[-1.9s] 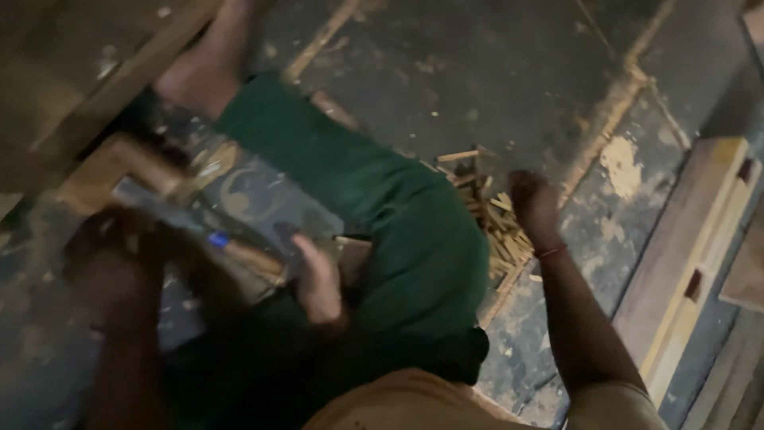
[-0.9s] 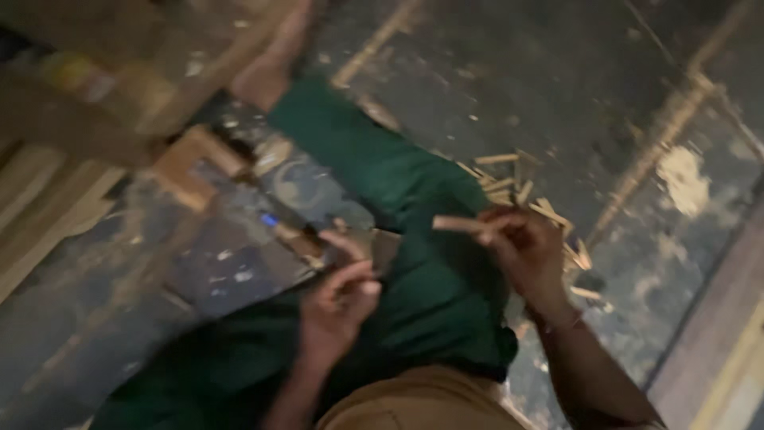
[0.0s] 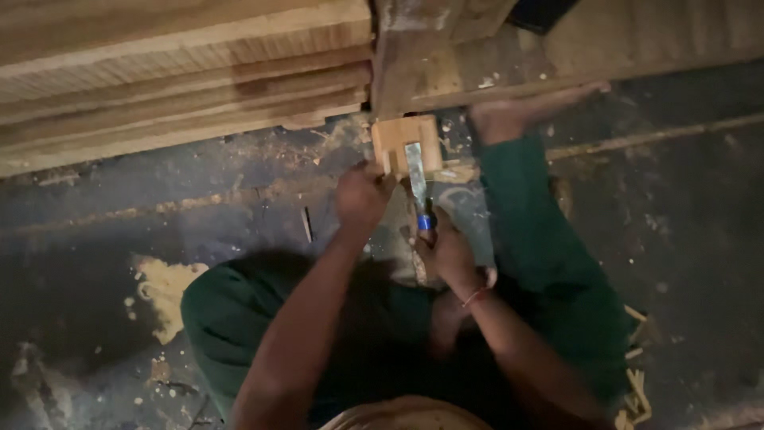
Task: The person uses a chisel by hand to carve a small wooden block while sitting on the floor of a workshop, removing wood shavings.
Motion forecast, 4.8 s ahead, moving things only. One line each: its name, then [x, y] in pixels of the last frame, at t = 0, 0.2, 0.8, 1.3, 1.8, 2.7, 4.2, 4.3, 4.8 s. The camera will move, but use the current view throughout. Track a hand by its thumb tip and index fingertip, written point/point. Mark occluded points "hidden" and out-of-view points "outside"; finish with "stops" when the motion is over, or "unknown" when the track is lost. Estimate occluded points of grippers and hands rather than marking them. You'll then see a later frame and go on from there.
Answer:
chisel with blue collar and wooden handle: [424, 215] [427, 216] [427, 225] [421, 227] [417, 199] [422, 219] [425, 215] [430, 223] [428, 221]
small wooden peg: [387, 164] [395, 142] [397, 134] stops
left hand: [395, 178]/[379, 174] [402, 152]/[377, 139] [407, 136]/[382, 138] [407, 132]/[386, 137] [431, 207]/[417, 175] [439, 227]/[423, 190] [440, 216]/[428, 178] [443, 231]/[431, 193] [440, 228]/[427, 191]
right hand: [416, 238]/[435, 207] [420, 238]/[431, 215] [436, 265]/[444, 239] [427, 269]/[435, 243] [421, 241]/[430, 212] [432, 263]/[441, 234] [436, 252]/[444, 221] [439, 264]/[446, 237] [436, 265]/[444, 236]

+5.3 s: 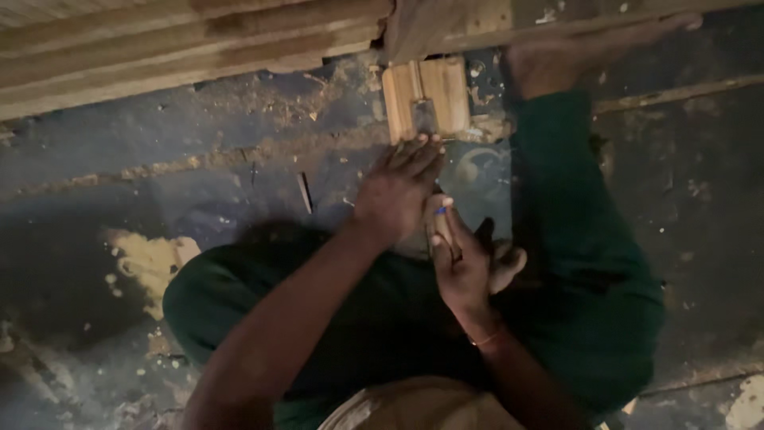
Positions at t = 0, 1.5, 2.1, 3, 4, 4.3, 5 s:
chisel with blue collar and wooden handle: [438, 201] [440, 205] [437, 172] [445, 210] [466, 206] [460, 204] [448, 209]
small wooden peg: [417, 85] [417, 85] [417, 85] [417, 85] [416, 102] stops
left hand: [442, 196]/[438, 148] [451, 200]/[441, 150] [438, 161]/[442, 112] [452, 205]/[442, 158] [419, 119]/[398, 105] [412, 103]/[401, 100] [411, 101]/[391, 95]
right hand: [436, 234]/[447, 199] [445, 240]/[455, 206] [437, 206]/[452, 169] [446, 246]/[458, 211] [466, 248]/[480, 215] [460, 249]/[473, 216] [454, 255]/[461, 221]

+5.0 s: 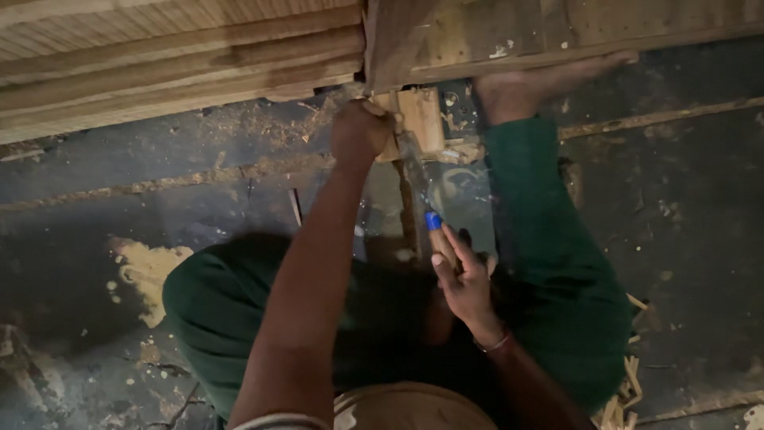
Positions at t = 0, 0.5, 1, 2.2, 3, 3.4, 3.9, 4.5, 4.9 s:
chisel with blue collar and wooden handle: [430, 214] [432, 218] [422, 207] [432, 207] [430, 209] [424, 176] [469, 199] [451, 177] [444, 188]
small wooden peg: [395, 111] [400, 103] [400, 103] [400, 103] [400, 103] [400, 103] [400, 103] [411, 161] [411, 160]
left hand: [394, 118]/[376, 114] [430, 215]/[423, 183] [423, 207]/[418, 172] [431, 207]/[426, 169] [431, 208]/[422, 173] [423, 176]/[417, 142] [408, 141]/[389, 120] [415, 156]/[404, 140] [407, 175]/[392, 133]
right hand: [436, 256]/[443, 226] [434, 257]/[443, 227] [418, 246]/[430, 216] [429, 242]/[440, 214] [430, 247]/[440, 218] [423, 213]/[433, 181] [460, 236]/[474, 209] [452, 216]/[460, 187] [443, 226]/[453, 196]

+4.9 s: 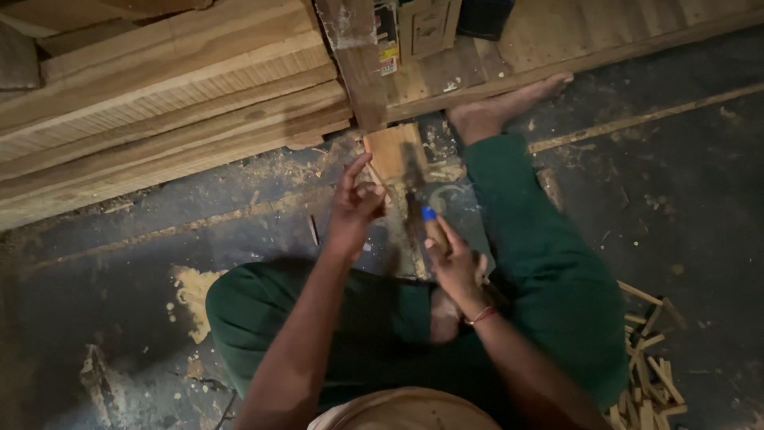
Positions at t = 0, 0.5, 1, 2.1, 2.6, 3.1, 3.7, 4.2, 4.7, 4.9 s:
chisel with blue collar and wooden handle: [426, 208] [430, 208] [429, 216] [423, 235] [425, 240] [425, 240] [422, 226] [420, 216] [448, 218] [428, 217]
small wooden peg: [375, 176] [353, 169] [379, 157] [373, 143] [374, 138] [374, 138] [374, 138] [381, 139] [386, 139] [368, 158]
left hand: [380, 192]/[368, 161] [364, 170]/[355, 169] [372, 172]/[372, 167] [373, 147]/[358, 142] [403, 203]/[400, 183] [414, 217]/[403, 191] [406, 206]/[401, 179] [399, 200]/[400, 169] [392, 153]/[376, 141] [362, 169]/[353, 166]
right hand: [427, 240]/[438, 216] [427, 234]/[438, 210] [423, 236]/[435, 213] [411, 256]/[421, 229] [411, 258]/[421, 232] [399, 250]/[410, 220] [397, 233]/[406, 205] [403, 227]/[409, 200] [434, 247]/[447, 222] [421, 243]/[434, 216]

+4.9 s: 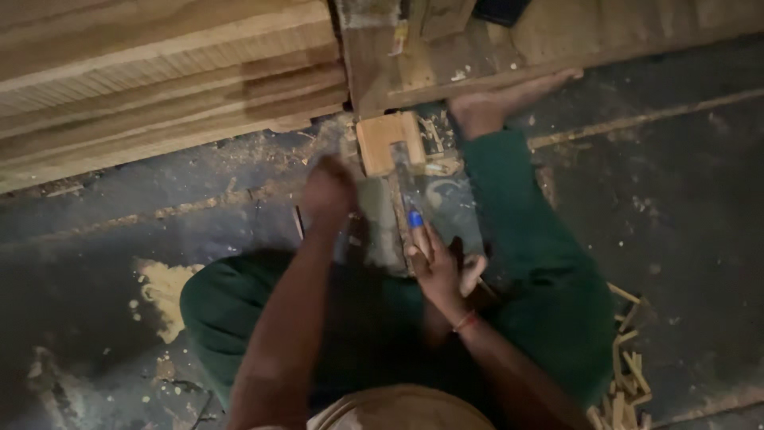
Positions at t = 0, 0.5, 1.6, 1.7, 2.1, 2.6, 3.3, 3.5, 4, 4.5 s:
chisel with blue collar and wooden handle: [413, 214] [425, 209] [387, 208] stops
small wooden peg: [354, 156] [313, 193] [357, 244] [361, 251] hidden hidden hidden hidden hidden hidden
short wooden peg: hidden hidden hidden hidden hidden [711, 340] [731, 327] stops
left hand: [347, 168]/[337, 164] [315, 201]/[312, 198] [352, 246]/[349, 241] [350, 254]/[347, 249] [382, 283]/[364, 272] [411, 292]/[401, 277] [390, 244]/[378, 241] [370, 256]/[367, 246] [409, 266]/[405, 260] [390, 265]/[385, 261]
right hand: [412, 248]/[425, 219] [431, 245]/[437, 222] [474, 181]/[473, 176] [478, 228]/[477, 223] [462, 286]/[467, 284] [690, 341]/[690, 347] [606, 414]/[615, 409] [587, 383]/[587, 386] [406, 256]/[407, 253] [420, 266]/[422, 260]

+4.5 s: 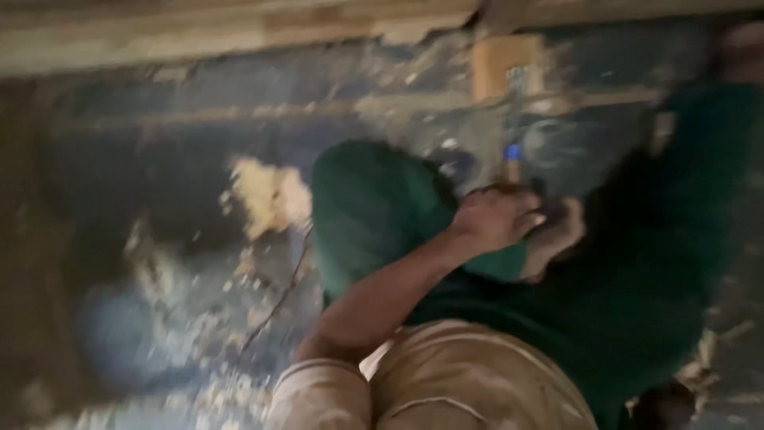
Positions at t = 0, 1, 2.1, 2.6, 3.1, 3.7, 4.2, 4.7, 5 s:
chisel with blue collar and wooden handle: [513, 146] [513, 146] [575, 161] [528, 158] [480, 155] stops
square wooden peg: hidden [716, 302] [553, 210] [470, 147] outside outside outside [592, 148] [579, 125]
wide chisel with dark wooden handle: [731, 161] [731, 161] [731, 161] [731, 161] [731, 161] [731, 161] [731, 161] [748, 161] [758, 162]
left hand: [534, 226]/[524, 217] [501, 288]/[501, 251] [549, 201]/[563, 203] [486, 162]/[484, 157] [563, 233]/[548, 215] [520, 186]/[510, 171] [585, 237]/[594, 215] [593, 167]/[581, 183] [579, 130]/[594, 139]
right hand: [528, 227]/[532, 222] [712, 326]/[717, 324] [575, 170]/[591, 143] [524, 164]/[524, 142] outside outside outside [733, 192]/outside outside/[739, 130]

